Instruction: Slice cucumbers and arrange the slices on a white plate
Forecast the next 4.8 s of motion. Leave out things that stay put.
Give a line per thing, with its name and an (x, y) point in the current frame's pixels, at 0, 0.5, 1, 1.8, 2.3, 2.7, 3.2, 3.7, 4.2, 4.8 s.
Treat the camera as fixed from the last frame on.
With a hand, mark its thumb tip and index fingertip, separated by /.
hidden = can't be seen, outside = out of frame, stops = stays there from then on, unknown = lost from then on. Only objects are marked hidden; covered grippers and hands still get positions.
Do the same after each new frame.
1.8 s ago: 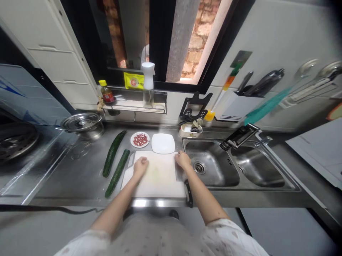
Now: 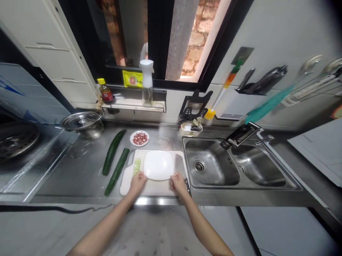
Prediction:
thin cucumber slice: (135, 181) (135, 181) (135, 181) (135, 181) (135, 181) (134, 181) (137, 180) (146, 175) (150, 172) (152, 169)
left hand: (145, 176)/(144, 178) (145, 181)/(143, 182) (146, 181)/(144, 182) (132, 182)/(130, 182) (134, 182)/(130, 181) (134, 182)/(131, 181) (135, 180)/(134, 181) (143, 175)/(143, 172) (151, 173)/(149, 168) (150, 164)/(153, 166)
right hand: (170, 177)/(173, 176) (170, 181)/(172, 179) (170, 181)/(171, 180) (172, 179)/(173, 176) (172, 179)/(172, 177) (171, 180)/(171, 177) (169, 180)/(169, 178) (156, 176)/(154, 173) (154, 171)/(152, 172) (156, 168)/(153, 169)

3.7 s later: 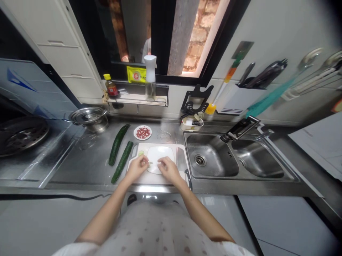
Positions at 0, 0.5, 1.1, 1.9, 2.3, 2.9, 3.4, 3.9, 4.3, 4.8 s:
thin cucumber slice: (150, 164) (154, 160) (156, 158) (157, 154) (158, 154) (160, 156) (159, 156) (159, 153) stops
left hand: (148, 164)/(148, 162) (155, 161)/(153, 157) (154, 153)/(156, 156) (158, 157)/(156, 149) (159, 157)/(158, 151) (156, 157)/(157, 153) (157, 156)/(158, 155) (158, 152)/(158, 152) (158, 150)/(159, 150) (158, 149)/(159, 148)
right hand: (160, 165)/(158, 163) (158, 160)/(156, 161) (160, 157)/(157, 157) (161, 157)/(160, 159) (163, 157)/(161, 159) (162, 158)/(162, 159) (161, 162)/(160, 161) (162, 159)/(161, 156) (162, 156)/(161, 154) (162, 156)/(161, 154)

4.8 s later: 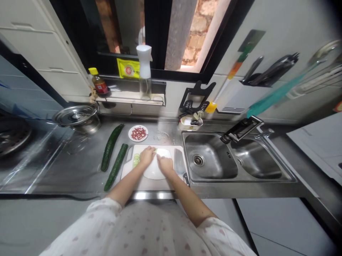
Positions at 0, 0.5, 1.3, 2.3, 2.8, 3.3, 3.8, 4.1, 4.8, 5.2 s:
thin cucumber slice: hidden hidden hidden hidden (135, 171) (134, 173) (138, 170) (145, 167) (150, 164) (152, 162)
left hand: (155, 152)/(155, 150) (155, 152)/(156, 149) (155, 152)/(156, 149) (152, 152)/(153, 149) (133, 172)/(133, 169) (134, 175)/(131, 173) (138, 170)/(136, 170) (143, 167)/(141, 166) (146, 161)/(149, 161) (153, 164)/(150, 154)
right hand: (159, 159)/(158, 157) (158, 158)/(158, 156) (158, 158)/(158, 156) (160, 158)/(160, 158) (163, 169)/(161, 168) (162, 172)/(160, 170) (160, 171)/(157, 168) (152, 168)/(150, 163) (154, 163)/(152, 165) (156, 163)/(155, 166)

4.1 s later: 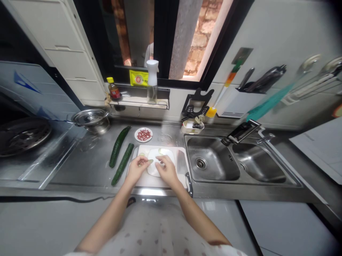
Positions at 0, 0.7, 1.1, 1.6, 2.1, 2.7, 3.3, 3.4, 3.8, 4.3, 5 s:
thin cucumber slice: (151, 161) (155, 158) (157, 157) (159, 155) (160, 156) stops
left hand: (149, 162)/(147, 161) (152, 156)/(154, 157) (158, 158)/(155, 151) (159, 158)/(158, 148) (159, 161)/(158, 155) (158, 155)/(159, 153) (158, 153)/(158, 153) (158, 153)/(158, 152) (159, 157)/(162, 154) stops
right hand: (157, 163)/(155, 158) (159, 157)/(158, 159) (160, 157)/(160, 160) (161, 157)/(161, 160) (163, 160)/(162, 160) (166, 153)/(164, 153) (165, 151)/(164, 152) (165, 152)/(163, 152) (164, 152)/(163, 152) (165, 152)/(165, 150) (164, 155)/(165, 156)

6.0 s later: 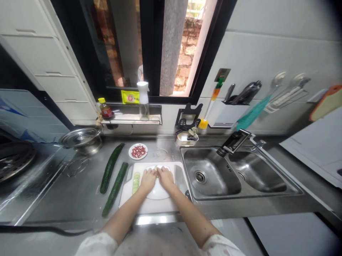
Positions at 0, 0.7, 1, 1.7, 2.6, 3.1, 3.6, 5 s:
thin cucumber slice: hidden hidden hidden (135, 192) (134, 192) (137, 189) (149, 181) (151, 173)
left hand: (155, 176)/(157, 172) (152, 173)/(155, 170) (146, 180)/(149, 176) (128, 194)/(130, 189) (133, 193)/(131, 192) (136, 190)/(135, 189) (147, 180)/(146, 179) (152, 178)/(148, 168)
right hand: (159, 173)/(157, 171) (159, 178)/(159, 175) (161, 184)/(160, 182) (158, 186)/(157, 186) (157, 189)/(155, 188) (156, 189)/(154, 187) (153, 179)/(151, 176) (155, 180)/(152, 180)

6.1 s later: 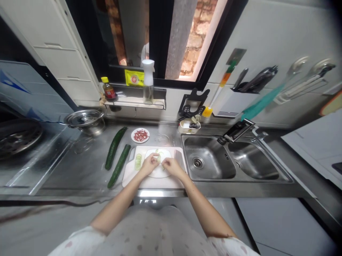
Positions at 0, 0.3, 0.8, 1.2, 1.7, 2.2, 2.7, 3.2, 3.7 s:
thin cucumber slice: (159, 159) (161, 164) (162, 165) (161, 166) (164, 165) (165, 162) stops
left hand: (159, 162)/(159, 156) (158, 165)/(160, 160) (161, 165)/(162, 162) (159, 166)/(161, 163) (163, 163)/(163, 162) (164, 160)/(164, 160) stops

